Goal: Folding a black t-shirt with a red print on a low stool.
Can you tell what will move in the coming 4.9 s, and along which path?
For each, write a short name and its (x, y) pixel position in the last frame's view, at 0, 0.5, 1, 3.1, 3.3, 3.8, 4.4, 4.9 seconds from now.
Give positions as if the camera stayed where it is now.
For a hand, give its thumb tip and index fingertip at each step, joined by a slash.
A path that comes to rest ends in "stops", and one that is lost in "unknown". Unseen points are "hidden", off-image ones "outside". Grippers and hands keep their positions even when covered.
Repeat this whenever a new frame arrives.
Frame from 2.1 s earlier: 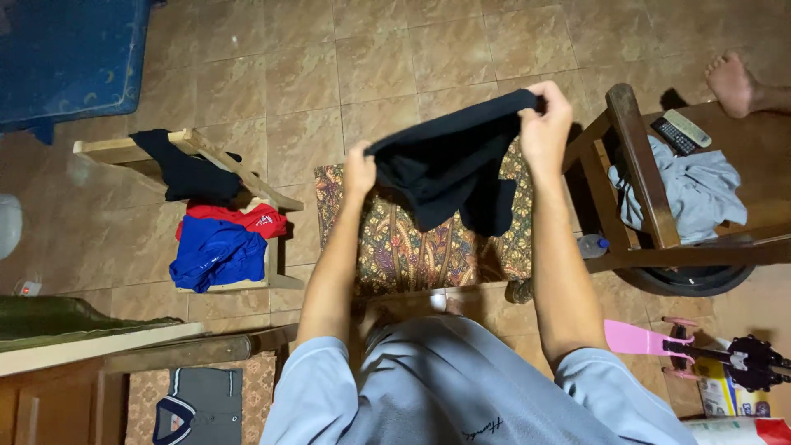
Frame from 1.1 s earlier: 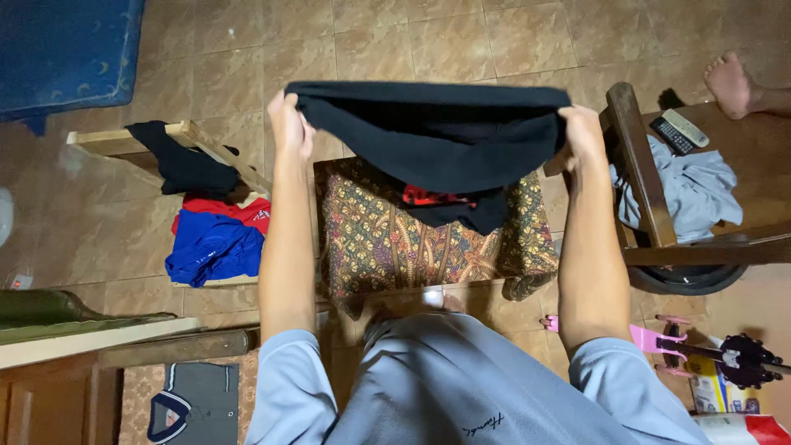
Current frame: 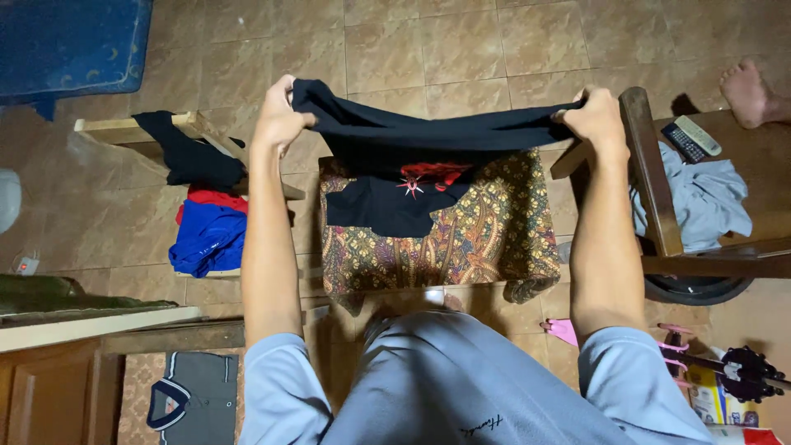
black t-shirt with red print: (420, 155) (423, 143) (419, 151) (450, 82) (446, 95) (441, 120) (440, 141) (447, 164)
left hand: (318, 119)/(311, 93) (278, 107)/(280, 100) (288, 108)/(284, 89) outside (250, 29)/(265, 38) (269, 82)/(283, 72) (359, 87)/(354, 83) (428, 109)/(424, 101)
right hand: (561, 115)/(578, 108) (596, 88)/(583, 70) (572, 95)/(584, 92) outside (659, 45)/(643, 32) (633, 83)/(621, 72) (530, 134)/(546, 107) (435, 110)/(430, 97)

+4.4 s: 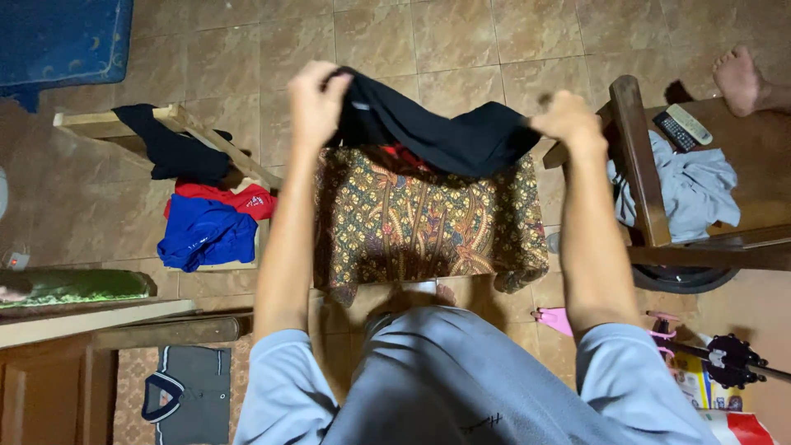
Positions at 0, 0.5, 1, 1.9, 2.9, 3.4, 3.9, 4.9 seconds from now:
black t-shirt with red print: (433, 133) (441, 158) (451, 130) (439, 116) (449, 128) (442, 110) (433, 67) (432, 199)
left hand: (349, 79)/(344, 74) (420, 101)/(416, 93) (378, 135)/(378, 121) (262, 100)/(264, 76) (271, 106)/(257, 101) (264, 52)/(264, 26) (243, 53)/(248, 19) (336, 291)/(335, 267)
right hand: (524, 125)/(540, 98) (427, 102)/(422, 88) (500, 52)/(485, 28) (663, 17)/(654, 22) (695, 43)/(686, 37) (686, 27)/(675, 26) unknown

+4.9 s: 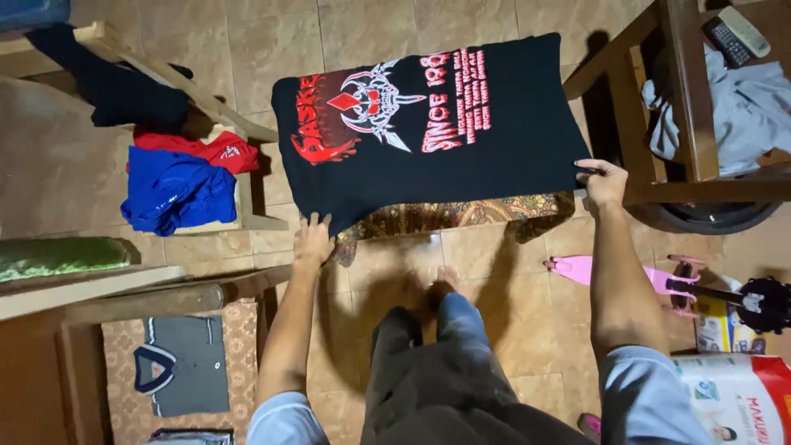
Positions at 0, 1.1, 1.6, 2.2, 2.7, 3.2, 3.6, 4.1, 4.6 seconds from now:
black t-shirt with red print: (426, 127) (451, 145) (451, 145) (451, 145) (451, 145) (451, 145) (475, 162) (479, 173) (523, 162)
left hand: (332, 239)/(328, 213) (345, 196)/(322, 176) (381, 185)/(361, 161) (380, 194)/(362, 170) (371, 222)/(349, 201) (391, 284)/(382, 243) (383, 283)/(375, 264) (361, 248)/(354, 246) (357, 177)/(359, 193)
right hand: (578, 172)/(577, 160) (557, 170)/(579, 141) (527, 167)/(546, 138) (533, 166)/(552, 137) (575, 189)/(593, 163) (583, 232)/(586, 195) (585, 244)/(595, 214) (531, 231)/(538, 213) (405, 223)/(402, 193)

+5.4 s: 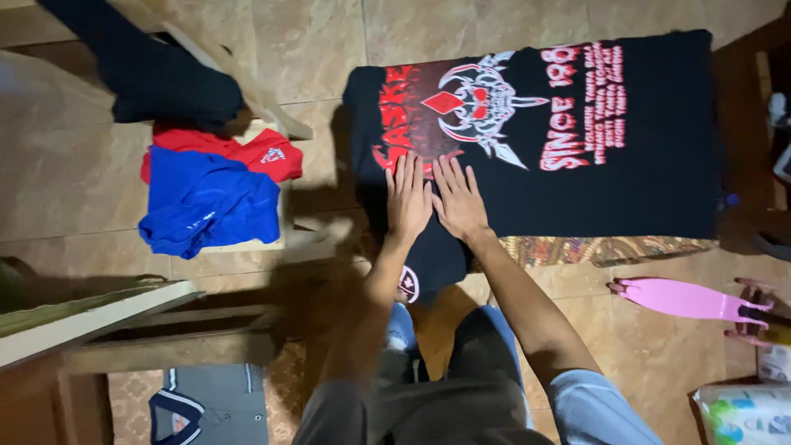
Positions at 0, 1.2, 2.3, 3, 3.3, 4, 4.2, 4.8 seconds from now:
black t-shirt with red print: (531, 146) (531, 146) (531, 146) (537, 138) (527, 112) (511, 42) (503, 56) (515, 60)
left hand: (427, 183)/(416, 155) (635, 257)/(642, 220) (444, 277)/(441, 243) (414, 255)/(410, 231) (359, 231)/(358, 207) (346, 72)/(315, 43) (354, 111)/(321, 97) (343, 109)/(327, 111)
right hand: (432, 196)/(438, 162) (649, 220)/(678, 188) (667, 246)/(664, 217) (673, 227)/(679, 204) (696, 194)/(703, 174) (695, 72)/(715, 36) (643, 103)/(664, 68) (644, 112)/(669, 78)

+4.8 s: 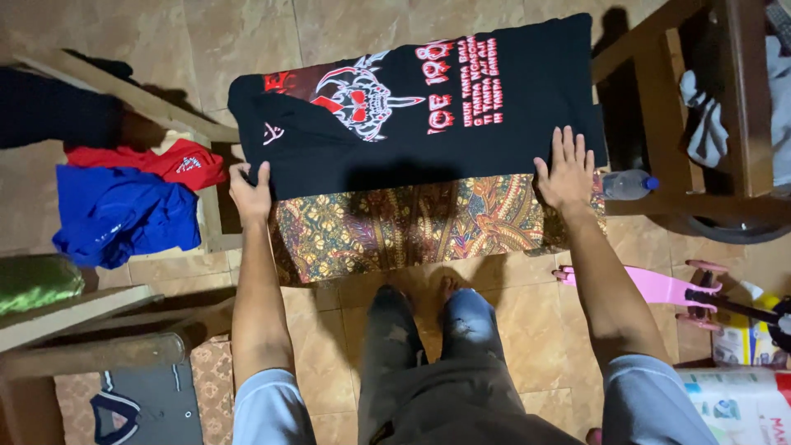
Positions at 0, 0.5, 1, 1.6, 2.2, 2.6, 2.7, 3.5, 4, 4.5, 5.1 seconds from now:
black t-shirt with red print: (417, 111) (414, 115) (417, 107) (404, 97) (416, 94) (417, 99) (418, 102) (422, 100) (422, 100) (402, 108) (394, 107)
left hand: (259, 164)/(245, 166) (276, 191)/(262, 178) (279, 168)/(277, 168) (284, 163)/(280, 161) (288, 168)/(277, 177) (286, 172)/(278, 173) (283, 170)/(270, 169) (288, 163)/(271, 145) (471, 160)/(473, 127) (514, 173)/(515, 141) (518, 176)/(520, 140)
right hand: (535, 158)/(557, 125) (436, 180)/(440, 145) (347, 165)/(338, 138) (355, 87)/(357, 82) (372, 87)/(377, 89) (343, 131)/(343, 114) (333, 164)/(328, 130) (514, 149)/(536, 115) (525, 154)/(546, 122) (544, 107)/(563, 94) (547, 98)/(560, 94)

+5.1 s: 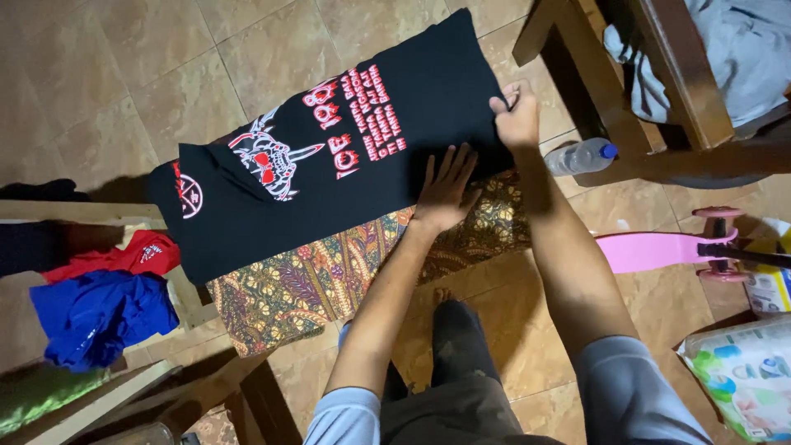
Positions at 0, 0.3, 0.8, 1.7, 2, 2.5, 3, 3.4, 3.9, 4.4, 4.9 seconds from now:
black t-shirt with red print: (336, 151) (338, 145) (338, 145) (341, 131) (339, 129) (264, 95) (120, 13) (202, 25) (231, 113) (327, 191) (327, 198)
left hand: (478, 191)/(471, 153) (476, 184)/(468, 154) (466, 186)/(457, 151) (222, 229)/(218, 244) (192, 224)/(194, 227) outside outside outside outside (211, 319)/(209, 315) (216, 314)/(205, 313)
right hand: (491, 99)/(504, 92) (474, 121)/(480, 90) (492, 126)/(521, 94) (533, 111)/(545, 113) (545, 93)/(551, 92) outside outside outside outside (541, 183)/(538, 187) (537, 191)/(549, 188)

